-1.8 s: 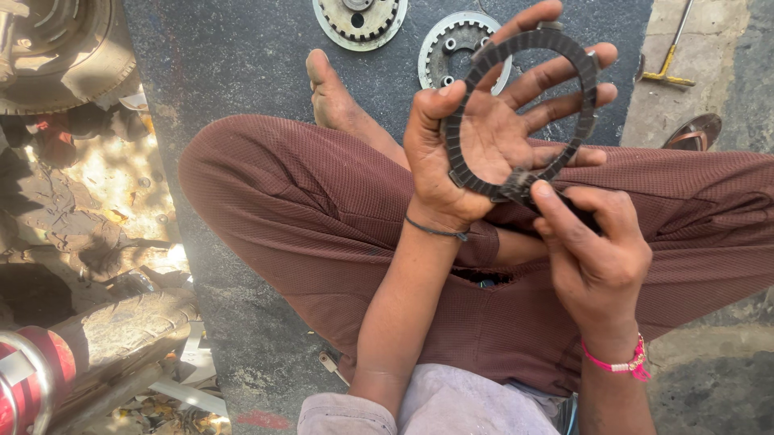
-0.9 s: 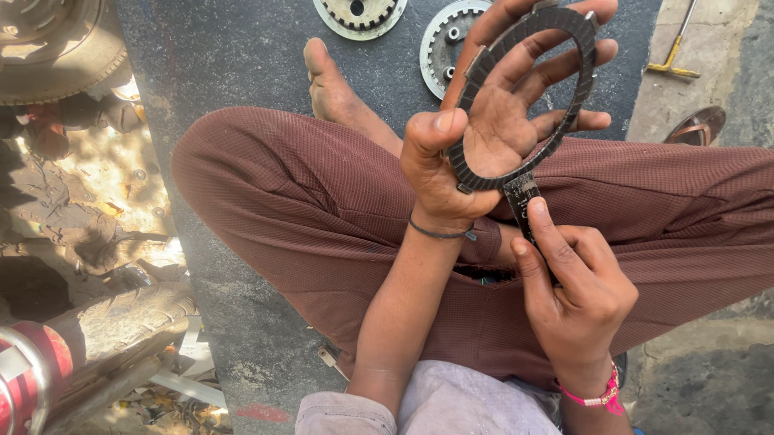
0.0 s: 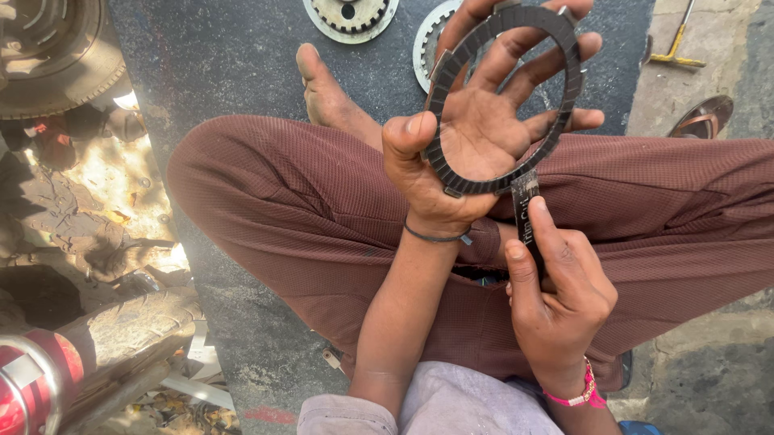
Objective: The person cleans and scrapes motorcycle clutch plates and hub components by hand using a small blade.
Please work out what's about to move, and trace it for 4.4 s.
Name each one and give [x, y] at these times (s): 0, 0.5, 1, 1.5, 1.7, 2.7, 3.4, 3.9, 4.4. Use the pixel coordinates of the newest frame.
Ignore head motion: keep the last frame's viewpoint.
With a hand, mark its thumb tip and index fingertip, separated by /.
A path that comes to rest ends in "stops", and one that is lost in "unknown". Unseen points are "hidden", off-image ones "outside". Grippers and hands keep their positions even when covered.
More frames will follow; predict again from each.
black clutch friction plate ring: [503, 100] [509, 100] [549, 118] [518, 109] [522, 108] [521, 105] [540, 118] [519, 113] [528, 109]
small black scraper blade: [530, 221] [515, 233] [531, 208] [515, 237] [516, 233] [513, 238] [531, 228] [515, 245] [516, 236]
left hand: [424, 130]/[488, 12] [437, 144]/[489, 16] [485, 171]/[543, 40] [457, 163]/[506, 33] [466, 169]/[510, 31] [474, 169]/[504, 29] [489, 180]/[529, 48] [475, 175]/[500, 53] [485, 180]/[509, 52]
right hand: [512, 241]/[536, 202] [499, 251]/[523, 211] [511, 233]/[536, 192] [500, 255]/[524, 216] [501, 250]/[525, 210] [497, 261]/[518, 217] [513, 255]/[534, 210] [500, 271]/[520, 228] [500, 267]/[518, 223]

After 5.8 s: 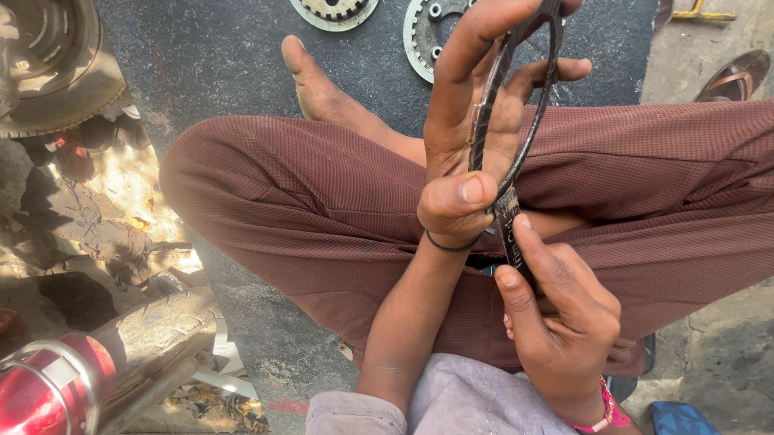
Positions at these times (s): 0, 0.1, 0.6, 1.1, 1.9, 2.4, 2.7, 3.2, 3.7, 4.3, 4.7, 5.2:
black clutch friction plate ring: [515, 99] [516, 100] [518, 101] [521, 103] [522, 105] [520, 110] [542, 108] [502, 94] [526, 99] [561, 98] [588, 116] [538, 76]
small black scraper blade: [513, 236] [512, 235] [527, 228] [516, 239] [517, 240] [517, 240] [530, 223] [582, 220] [586, 229] [597, 241] [592, 242] [547, 247]
left hand: [483, 175]/[503, 31] [483, 179]/[504, 31] [488, 184]/[510, 37] [494, 191]/[514, 43] [498, 202]/[518, 50] [512, 207]/[518, 58] [522, 217]/[532, 62] [427, 149]/[459, 31] [473, 205]/outside [531, 233]/outside [448, 218]/[518, 77] [383, 119]/outside
right hand: [501, 270]/[515, 222] [502, 269]/[516, 221] [516, 262]/[530, 213] [507, 277]/[519, 227] [508, 278]/[522, 230] [506, 276]/[522, 227] [521, 260]/[535, 210] [561, 263]/[594, 203] [568, 272]/[600, 215] [579, 281]/[612, 225] [574, 283]/[604, 229] [533, 267]/[570, 217]

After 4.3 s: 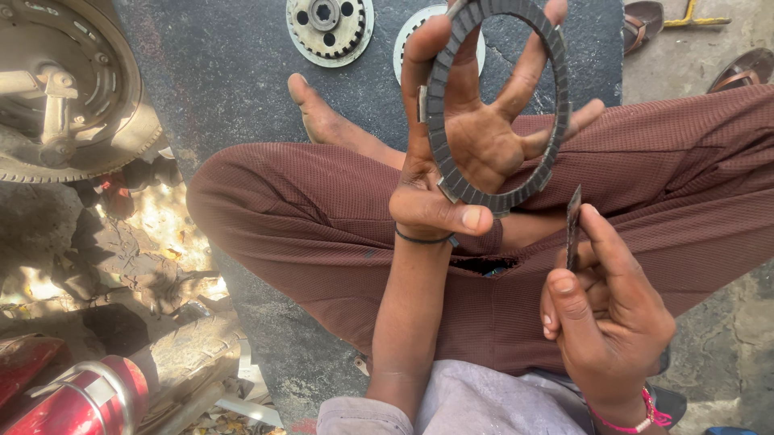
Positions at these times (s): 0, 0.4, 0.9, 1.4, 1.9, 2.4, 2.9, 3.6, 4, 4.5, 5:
black clutch friction plate ring: [498, 103] [512, 113] [489, 90] [496, 94] [493, 98] [500, 99] [509, 101] [502, 101] [516, 104] [503, 102] [506, 100]
small black scraper blade: [572, 232] [570, 235] [529, 242] [547, 217] [555, 208] [554, 208] [559, 201] [538, 213] [545, 196] [543, 214] [542, 208]
left hand: [496, 220]/[428, 31] [416, 207]/[452, 88] [365, 135]/[405, 17] [389, 126]/[435, 19] [389, 120]/[446, 25] [397, 118]/[454, 26] [409, 113]/[468, 19] [410, 116]/[458, 21] [425, 122]/[468, 26] [411, 117]/[455, 24] [417, 124]/[457, 31]
right hand: [560, 271]/[584, 216] [557, 274]/[580, 222] [519, 262]/[545, 212] [531, 240]/[553, 206] [541, 230]/[561, 203] [544, 229]/[562, 205] [543, 221]/[566, 198] [528, 233]/[544, 207] [535, 222]/[553, 190] [531, 237]/[550, 206] [527, 228]/[545, 196]

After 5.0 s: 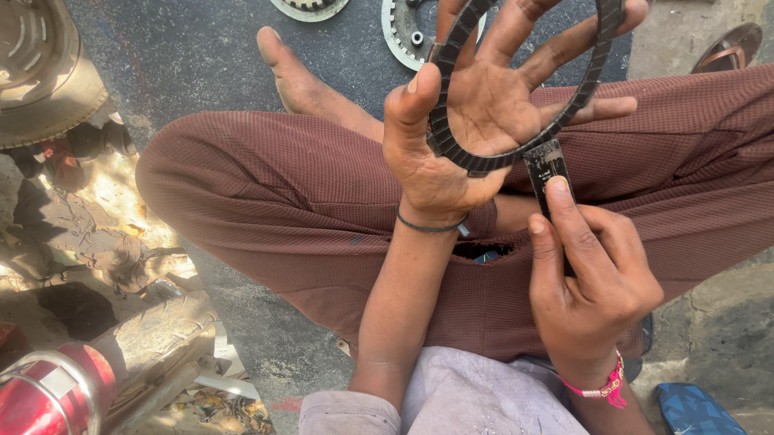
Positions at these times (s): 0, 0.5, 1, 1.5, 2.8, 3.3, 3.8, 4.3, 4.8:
black clutch friction plate ring: [525, 65] [522, 66] [527, 67] [536, 69] [508, 67] [543, 84] [526, 74] [524, 75] [522, 78]
small black scraper blade: [553, 191] [548, 200] [543, 194] [554, 180] [525, 196] [551, 170] [530, 206] [529, 196] [537, 193]
left hand: [417, 93]/outside [409, 86]/outside [427, 99]/outside [427, 88]/outside [409, 102]/[439, 7] [459, 111]/outside [431, 102]/outside [461, 122]/[478, 24] [458, 124]/[484, 26]
right hand: [533, 213]/[559, 179] [533, 226]/[557, 193] [531, 220]/[551, 187] [536, 209]/[562, 177] [514, 223]/[532, 188] [534, 202]/[559, 167] [518, 231]/[539, 198] [517, 224]/[536, 187] [525, 221]/[545, 186]

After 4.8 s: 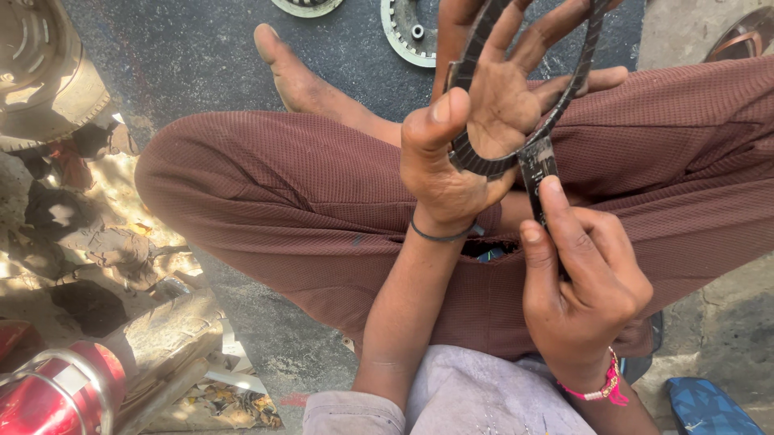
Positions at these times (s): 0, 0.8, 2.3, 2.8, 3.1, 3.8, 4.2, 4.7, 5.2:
black clutch friction plate ring: [527, 68] [546, 71] [554, 76] [552, 74] [552, 76] [539, 71] [536, 73] [544, 77] [545, 80]
small black scraper blade: [543, 190] [541, 170] [549, 207] [535, 208] [543, 197] [528, 203] [527, 206] [528, 202] [521, 210]
left hand: [458, 118]/[487, 10] [483, 125]/[504, 0] [492, 128]/outside [504, 140]/[522, 22] [502, 143]/[523, 21] [496, 135]/[515, 16] [492, 141]/[510, 13] [514, 142]/[522, 99] [500, 137]/[499, 51]
right hand: [531, 218]/[552, 183] [526, 207]/[548, 166] [530, 235]/[559, 202] [522, 239]/[547, 203] [527, 231]/[553, 193] [514, 236]/[542, 197] [513, 241]/[541, 201] [517, 235]/[540, 199] [509, 246]/[535, 208]

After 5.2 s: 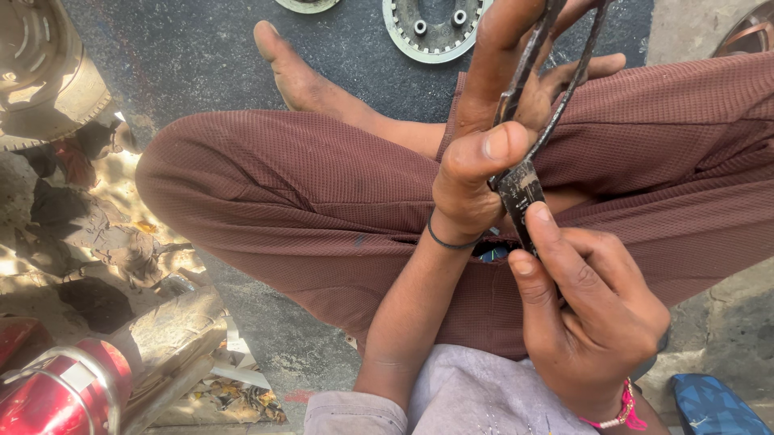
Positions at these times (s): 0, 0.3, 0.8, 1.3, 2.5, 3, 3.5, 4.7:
black clutch friction plate ring: [551, 75] [548, 78] [445, 38] [436, 31] [469, 36] [473, 41] [490, 53] [504, 70]
small black scraper blade: [526, 210] [558, 185] hidden hidden [504, 154] [596, 101] [612, 103] [615, 109]
left hand: [504, 135]/[504, 45] [492, 138]/[510, 18] [370, 81]/outside [359, 73]/outside [361, 70]/outside [355, 58]/outside [371, 76]/outside [415, 99]/[542, 2]
right hand: [514, 246]/[541, 208] [542, 220]/[570, 181] outside [625, 22]/[623, 23] [498, 172]/[492, 135] [579, 132]/[608, 91] [589, 137]/[621, 101] [594, 135]/[622, 103]

